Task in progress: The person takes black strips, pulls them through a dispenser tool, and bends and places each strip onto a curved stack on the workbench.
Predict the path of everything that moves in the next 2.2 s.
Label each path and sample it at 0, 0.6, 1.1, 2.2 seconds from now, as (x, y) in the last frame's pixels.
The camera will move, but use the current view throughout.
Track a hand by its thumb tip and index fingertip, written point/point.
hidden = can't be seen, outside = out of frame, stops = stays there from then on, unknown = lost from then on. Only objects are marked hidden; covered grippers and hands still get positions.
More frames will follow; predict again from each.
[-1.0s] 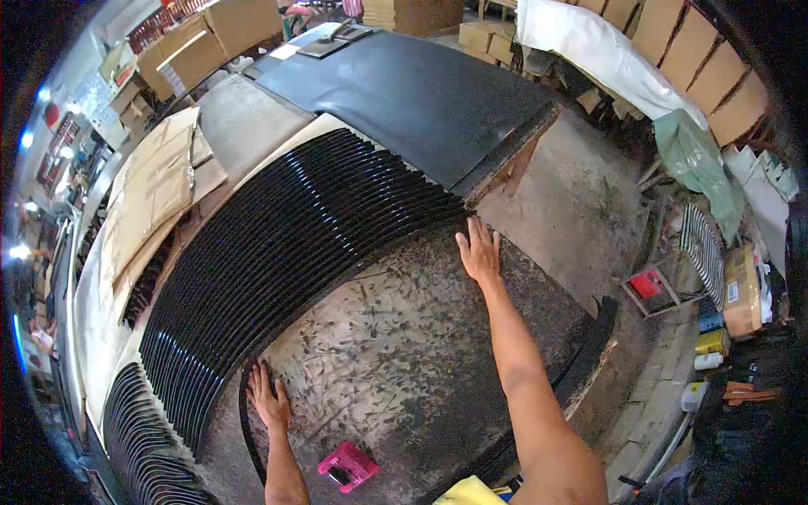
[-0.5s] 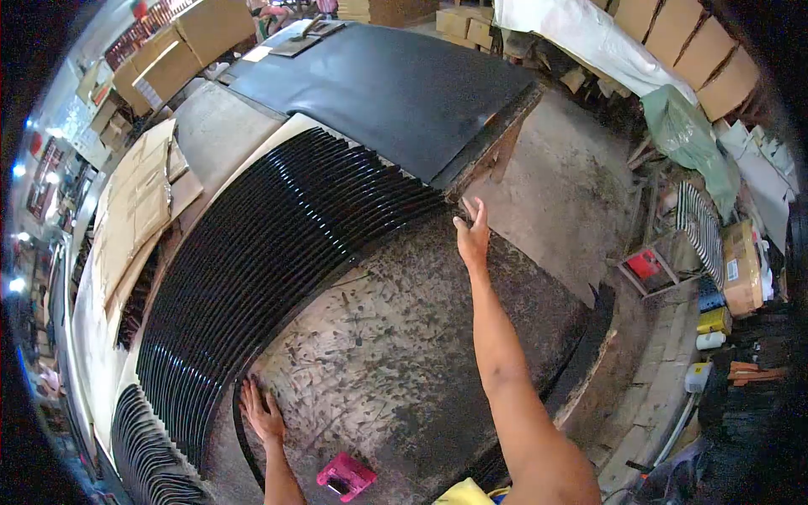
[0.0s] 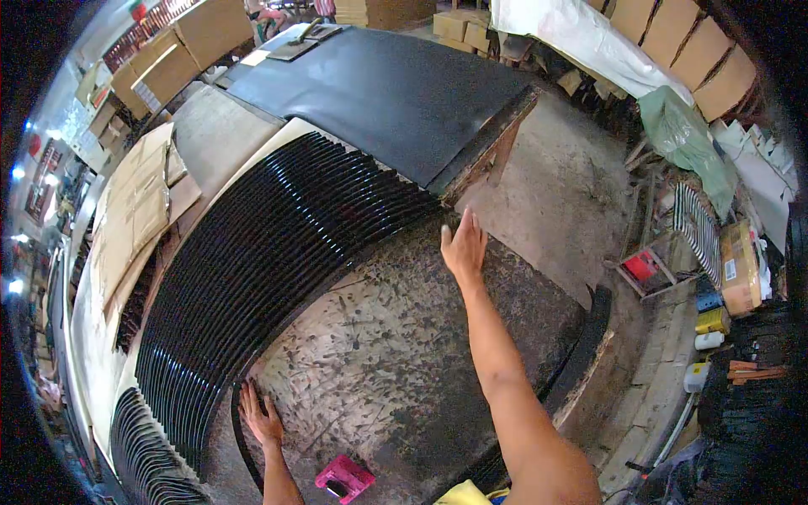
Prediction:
right hand: (443, 229)/(467, 207) (477, 198)/(470, 191) (481, 215)/(478, 208) (459, 223)/(468, 204)

